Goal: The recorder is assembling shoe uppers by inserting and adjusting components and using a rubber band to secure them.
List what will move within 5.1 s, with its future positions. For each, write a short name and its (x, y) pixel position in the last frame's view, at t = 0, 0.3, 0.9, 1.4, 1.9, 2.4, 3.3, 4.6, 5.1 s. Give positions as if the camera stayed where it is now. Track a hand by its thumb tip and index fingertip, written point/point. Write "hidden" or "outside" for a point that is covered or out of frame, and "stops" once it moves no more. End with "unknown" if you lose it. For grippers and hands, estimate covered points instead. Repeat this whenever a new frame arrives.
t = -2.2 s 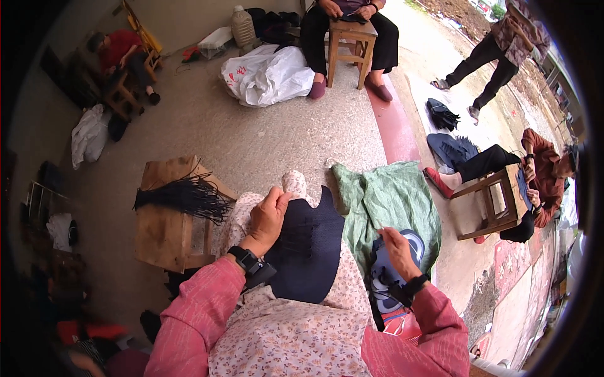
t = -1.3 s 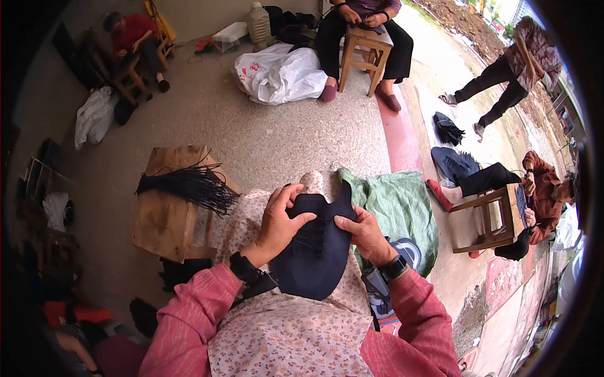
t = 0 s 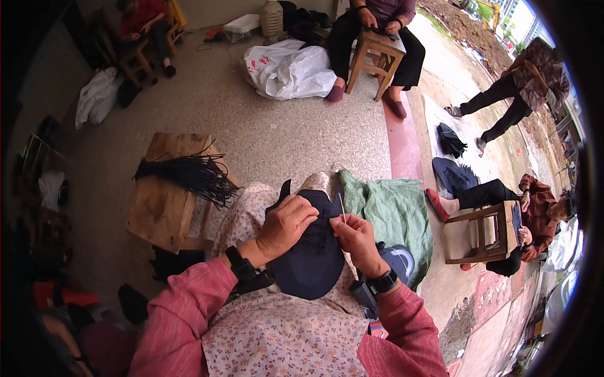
left hand: (313, 218)/(314, 212) (314, 219)/(316, 215) (299, 207)/(301, 196) (298, 193)/(294, 189) (299, 188)/(295, 189) (316, 220)/(312, 213) (309, 216)/(310, 206) (317, 218)/(321, 192) (330, 237)/(330, 195)
right hand: (335, 220)/(335, 225) (332, 220)/(334, 225) (342, 212)/(342, 217) (352, 201)/(349, 209) (343, 196)/(341, 202) (343, 199)/(337, 204) (351, 200)/(345, 205) (339, 221)/(341, 220) (341, 217)/(343, 217)

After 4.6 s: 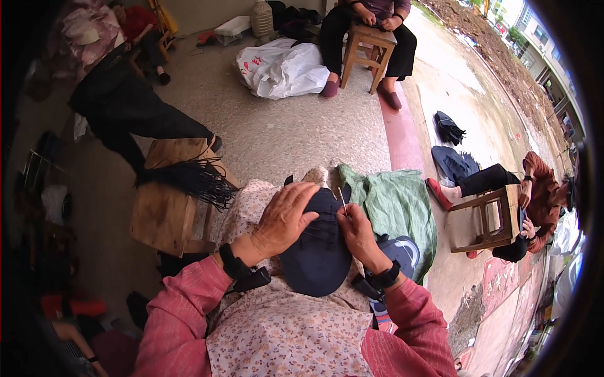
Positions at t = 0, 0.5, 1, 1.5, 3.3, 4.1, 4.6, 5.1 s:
metal lacing needle: (343, 200) (347, 197) (343, 206) (345, 203) (344, 213) (353, 215) (330, 228) (340, 229)
left hand: (316, 213)/(318, 187) (330, 232)/(328, 190) (321, 215)/(325, 208) (320, 214)/(325, 208) (305, 228)/(302, 222) (291, 213)/(264, 190) (303, 218)/(280, 199) (303, 224)/(295, 211)
right hand: (338, 215)/(341, 214) (340, 211)/(343, 211) (338, 220)/(339, 220) (341, 214)/(339, 215) (332, 232)/(342, 224) (344, 229)/(348, 229) (336, 238)/(339, 230) (345, 243)/(349, 235)

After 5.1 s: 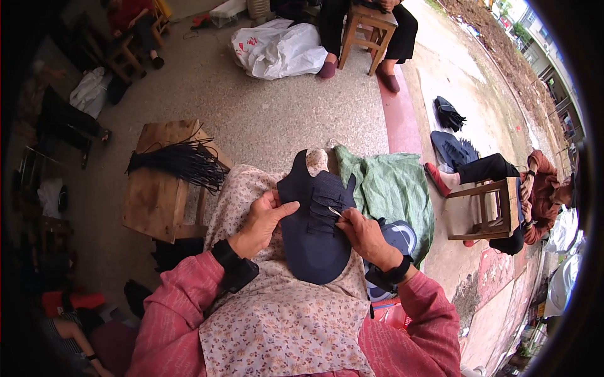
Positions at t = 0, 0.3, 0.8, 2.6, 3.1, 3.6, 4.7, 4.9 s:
navy laced shoe upper: (315, 224) (316, 221) (320, 204) (321, 216) (321, 220) (314, 222) (320, 221) (320, 222)
metal lacing needle: (336, 212) (348, 203) hidden hidden hidden (327, 175) hidden hidden
left hand: (297, 206)/(289, 192) (293, 199)/(292, 192) (295, 171)/(297, 179) (333, 207)/(330, 167) unknown
right hand: (340, 226)/(345, 218) (348, 219)/(348, 220) (358, 186)/(348, 189) (375, 177)/(370, 181) (339, 182)/(341, 178) (332, 185)/(336, 183) (338, 188)/(340, 186) (338, 188)/(340, 186)

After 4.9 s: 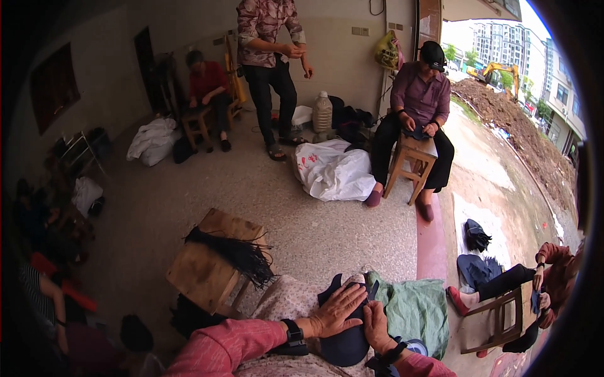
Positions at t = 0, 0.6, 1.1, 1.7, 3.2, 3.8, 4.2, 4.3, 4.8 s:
navy laced shoe upper: (344, 332) (345, 331) (346, 333) (347, 331) (347, 317) (348, 320) (341, 318) (341, 318) (337, 314)
metal lacing needle: hidden hidden hidden hidden hidden (396, 316) (378, 316) (373, 316) (352, 316)
right hand: (366, 308)/(367, 306) (366, 308)/(368, 306) (367, 308)/(368, 306) (367, 308)/(369, 306) (366, 325)/(364, 318) (364, 324)/(362, 312) (363, 319)/(359, 321) (368, 320)/(368, 322) (351, 326)/(354, 322)

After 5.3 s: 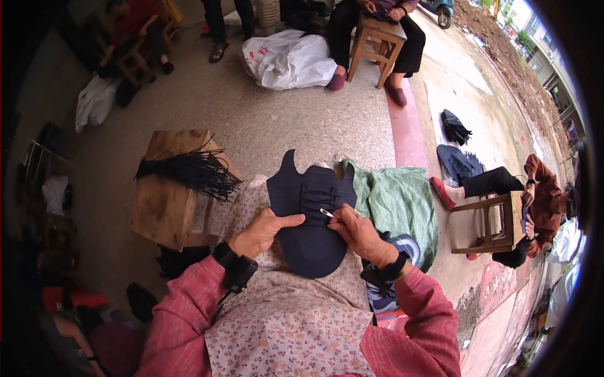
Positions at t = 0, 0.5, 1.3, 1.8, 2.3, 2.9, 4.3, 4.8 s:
navy laced shoe upper: (311, 219) (310, 221) (315, 218) (314, 222) (311, 223) (311, 225) (310, 237) (309, 239)
metal lacing needle: (328, 214) (337, 211) (324, 219) (331, 217) (340, 211) (339, 196) (348, 194) (345, 193)
left hand: (303, 217)/(305, 210) (302, 216)/(304, 211) (305, 208)/(304, 202) (300, 202)/(306, 205) (297, 202)/(302, 203) (299, 202)/(303, 201) (318, 205)/(318, 200) (321, 205)/(318, 203)
right hand: (332, 226)/(336, 220) (338, 229)/(338, 230) (328, 231)/(333, 223) (333, 232)/(336, 227) (338, 226)/(338, 225) (336, 208)/(341, 200) (337, 209)/(340, 218) (336, 212)/(335, 217)

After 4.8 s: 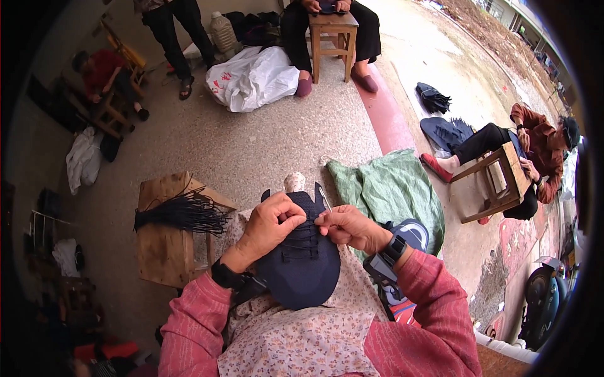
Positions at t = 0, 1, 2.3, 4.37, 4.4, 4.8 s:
navy laced shoe upper: (300, 253) (303, 254) (305, 249) (159, 304) (172, 300) (200, 294)
metal lacing needle: (325, 200) (324, 201) hidden (316, 217) stops
left hand: (303, 218)/(300, 217) (307, 221)/(304, 215) (311, 264)/(288, 208) (155, 306)/(156, 300) (165, 308)/(166, 303) (200, 301)/(210, 302)
right hand: (321, 221)/(321, 226) (320, 212)/(322, 221) (315, 227)/(319, 212) (321, 228)/(320, 221) stops

